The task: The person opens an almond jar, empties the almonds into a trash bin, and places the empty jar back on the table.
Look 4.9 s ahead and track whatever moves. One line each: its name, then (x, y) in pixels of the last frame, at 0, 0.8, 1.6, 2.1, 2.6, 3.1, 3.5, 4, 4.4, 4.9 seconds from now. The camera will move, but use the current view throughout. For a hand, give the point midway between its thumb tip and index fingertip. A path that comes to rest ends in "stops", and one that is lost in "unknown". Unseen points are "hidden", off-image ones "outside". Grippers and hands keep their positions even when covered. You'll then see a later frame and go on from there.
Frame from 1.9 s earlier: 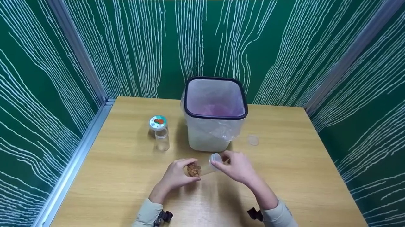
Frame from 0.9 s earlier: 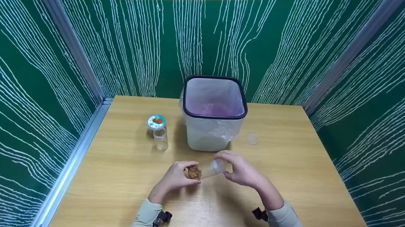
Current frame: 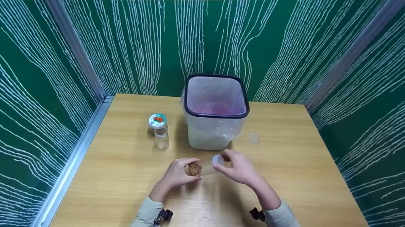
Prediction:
translucent round jar lid: (218, 161) (219, 165) (219, 163) (220, 163) (227, 164) (236, 163) (242, 161) (255, 157) (262, 152) (266, 146)
right hand: (224, 161) (226, 164) (224, 162) (226, 163) (233, 164) (243, 162) (250, 160) (263, 154) (269, 148) (274, 143)

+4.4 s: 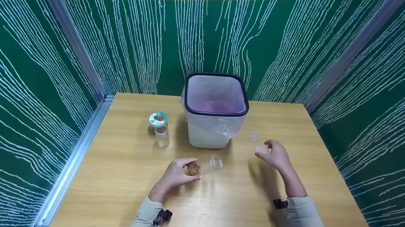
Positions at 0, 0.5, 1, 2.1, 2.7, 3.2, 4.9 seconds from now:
translucent round jar lid: (261, 150) (265, 144) (269, 140) (267, 137) stops
right hand: (269, 146) (273, 141) (276, 137) (276, 134) (275, 135) stops

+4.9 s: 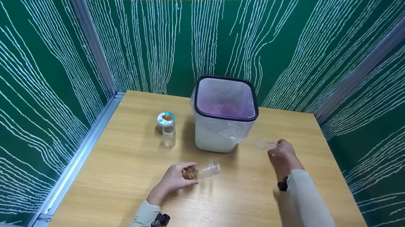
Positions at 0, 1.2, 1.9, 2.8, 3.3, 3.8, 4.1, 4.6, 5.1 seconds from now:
clear plastic almond jar: (202, 171) (205, 166) (210, 163) (211, 164) (210, 164) (209, 159) (208, 154) (204, 149) (198, 140)
bunch of brown almonds: (190, 173) (194, 168) (199, 165) (199, 167) (198, 166) (197, 161) (195, 155) (191, 150) (185, 141)
left hand: (205, 172) (209, 168) (214, 165) (214, 166) (214, 166) (213, 161) (210, 156) (206, 150) (200, 142)
right hand: (281, 145) (277, 120) (268, 108) (262, 97) stops

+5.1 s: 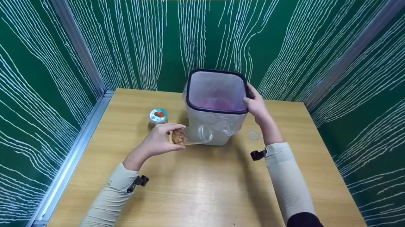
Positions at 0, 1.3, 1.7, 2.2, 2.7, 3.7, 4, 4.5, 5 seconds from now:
clear plastic almond jar: (192, 135) (172, 90) (170, 77) (178, 69) (183, 68) (189, 75) stops
bunch of brown almonds: (178, 137) (158, 93) (161, 80) (168, 72) (174, 70) (187, 79) (187, 78) (194, 83) (192, 83)
left hand: (193, 137) (173, 92) (173, 78) (179, 70) (183, 67) (187, 72) stops

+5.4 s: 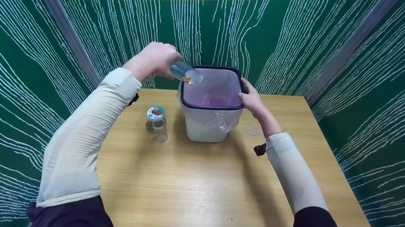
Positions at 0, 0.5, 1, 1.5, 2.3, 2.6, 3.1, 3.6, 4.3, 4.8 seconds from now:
clear plastic almond jar: (185, 73) (185, 76) (185, 76) (191, 70) (175, 62) (168, 57) (144, 65) (132, 75) (126, 90) (121, 96)
left hand: (185, 70) (186, 72) (187, 72) (191, 65) (172, 60) (167, 60) (155, 70) (144, 80) (138, 93) (134, 100)

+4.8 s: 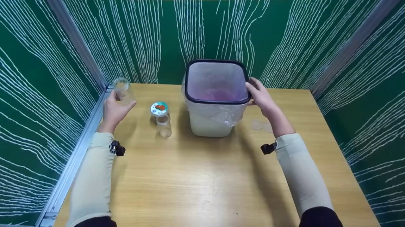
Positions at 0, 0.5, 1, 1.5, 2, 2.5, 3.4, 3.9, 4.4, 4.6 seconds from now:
clear plastic almond jar: (125, 92) (122, 98) (123, 107) (124, 116) (126, 120) stops
left hand: (137, 95) (135, 100) (136, 110) (137, 118) (137, 122) (137, 122) (137, 134) (144, 141) (158, 150) (157, 143)

